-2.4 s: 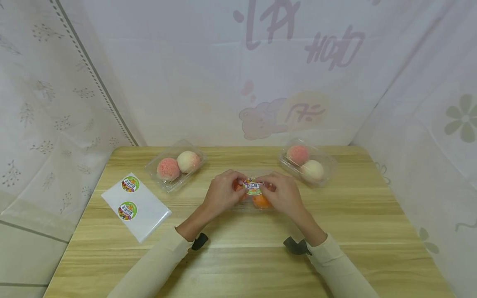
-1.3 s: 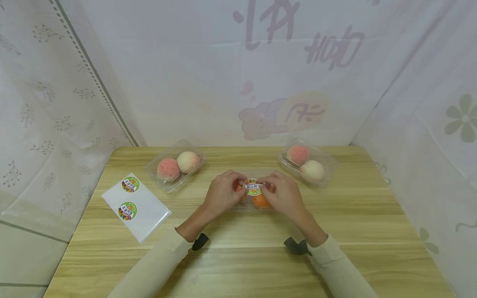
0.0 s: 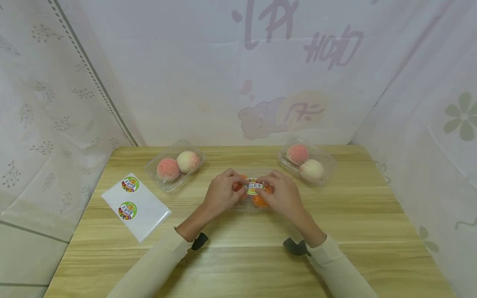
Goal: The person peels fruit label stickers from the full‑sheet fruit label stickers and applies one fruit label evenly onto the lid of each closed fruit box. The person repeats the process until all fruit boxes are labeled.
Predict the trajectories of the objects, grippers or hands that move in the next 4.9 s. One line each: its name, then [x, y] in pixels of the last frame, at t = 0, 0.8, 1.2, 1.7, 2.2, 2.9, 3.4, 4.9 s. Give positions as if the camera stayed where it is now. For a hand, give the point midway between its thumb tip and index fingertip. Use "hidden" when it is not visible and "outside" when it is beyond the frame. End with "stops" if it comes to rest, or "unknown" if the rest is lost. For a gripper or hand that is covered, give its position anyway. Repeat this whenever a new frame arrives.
clear box of oranges: [251, 192] [251, 192] [251, 192] [251, 192] [252, 192] [252, 190] [249, 184] [245, 165]
round fruit label sticker: [253, 186] [253, 186] [253, 187] [253, 187] [253, 187] [253, 185] [250, 178] [246, 158]
left hand: [255, 188] [250, 189] [243, 189] [236, 192] [239, 197] [239, 197] [236, 191] [234, 168]
right hand: [265, 187] [273, 188] [280, 189] [287, 192] [284, 198] [283, 197] [280, 190] [274, 169]

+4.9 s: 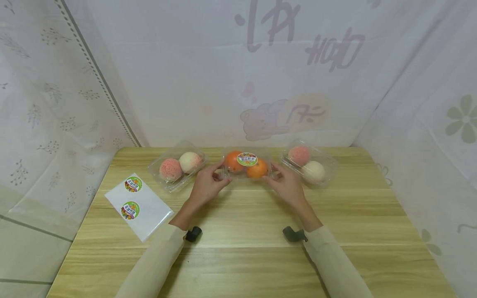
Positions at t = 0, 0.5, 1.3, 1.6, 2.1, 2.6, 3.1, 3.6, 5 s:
clear box of oranges: [247, 166] [245, 160] [244, 156] stops
left hand: [236, 169] [235, 163] [235, 160] [234, 160] [229, 168] [225, 177] [194, 182] [170, 181] [169, 180]
right hand: [275, 170] [274, 165] [273, 160] [273, 160] [279, 167] [269, 178] [249, 179] [232, 180] [218, 173]

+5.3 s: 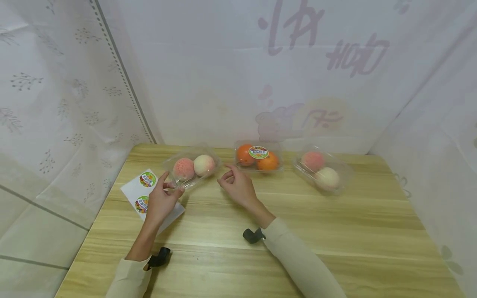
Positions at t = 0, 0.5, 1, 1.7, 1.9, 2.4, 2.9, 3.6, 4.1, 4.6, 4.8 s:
clear box of peaches: [192, 169] [196, 174] [198, 178] [205, 186] [207, 189] [213, 195] [224, 197] [242, 195] [250, 195] stops
left hand: [182, 180] [183, 184] [184, 187] [188, 196] [189, 199] [195, 204] [208, 204] [226, 199] [234, 199] stops
right hand: [229, 172] [228, 172] [230, 176] [235, 185] [238, 189] [245, 197] [256, 201] [275, 202] [282, 203] stops

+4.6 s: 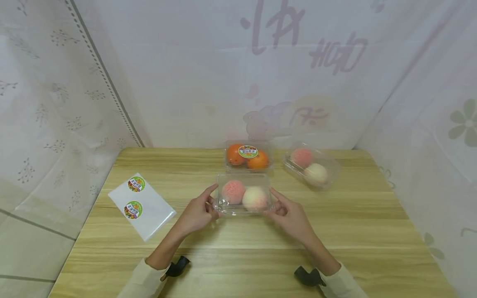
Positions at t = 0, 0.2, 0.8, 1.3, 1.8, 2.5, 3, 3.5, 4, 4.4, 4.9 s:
white sticker sheet: [142, 206] [142, 206] [142, 206] [142, 206] [142, 206] [145, 206] [146, 208] [151, 207] [167, 197] [174, 184] [193, 190]
round fruit label sticker: [133, 209] [133, 209] [133, 209] [133, 209] [133, 209] [133, 209] [134, 209] [134, 204] [149, 196] [162, 189] [186, 186]
left hand: [228, 200] [228, 201] [225, 201] [196, 194] [153, 191] [134, 204] [138, 209] [146, 205] [163, 197] [176, 188] [192, 187]

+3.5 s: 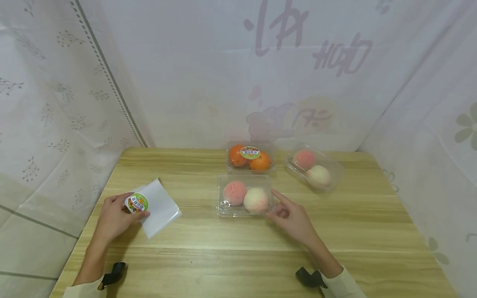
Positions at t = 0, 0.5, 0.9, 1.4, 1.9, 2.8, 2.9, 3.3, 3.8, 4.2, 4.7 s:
white sticker sheet: [153, 207] [168, 197] [174, 184] [194, 190] [208, 190] [235, 196] stops
round fruit label sticker: [136, 204] [151, 196] [164, 189] [188, 186] [200, 186] [231, 189] [233, 189] [235, 189] stops
left hand: [148, 205] [164, 197] [178, 188] [193, 187] [207, 187] [238, 188] [239, 188] [241, 188] stops
right hand: [278, 203] [278, 203] [278, 203] [277, 203] [286, 196] [258, 181] [256, 181] [253, 182] [250, 183] stops

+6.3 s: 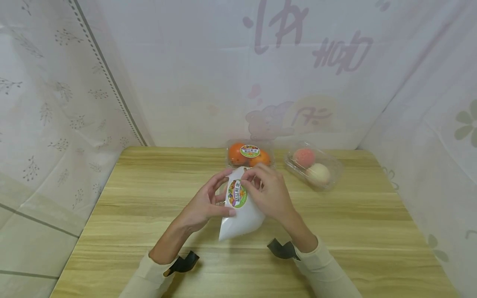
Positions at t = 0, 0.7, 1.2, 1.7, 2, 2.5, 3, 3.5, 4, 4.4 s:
white sticker sheet: [241, 205] [238, 204] [231, 201] [224, 198] [219, 197] [203, 200] [181, 209] [170, 209] [161, 219] [159, 223]
round fruit label sticker: [238, 194] [235, 192] [232, 192] [230, 191] [232, 187] [242, 189] [246, 189] [247, 189] [252, 186] [254, 181]
left hand: [243, 192] [237, 189] [229, 186] [222, 185] [215, 186] [195, 190] [173, 199] [155, 203] [148, 209] [147, 212]
right hand: [251, 182] [253, 182] [252, 184] [250, 186] [252, 185] [261, 186] [265, 186] [265, 186] [270, 184] [272, 181]

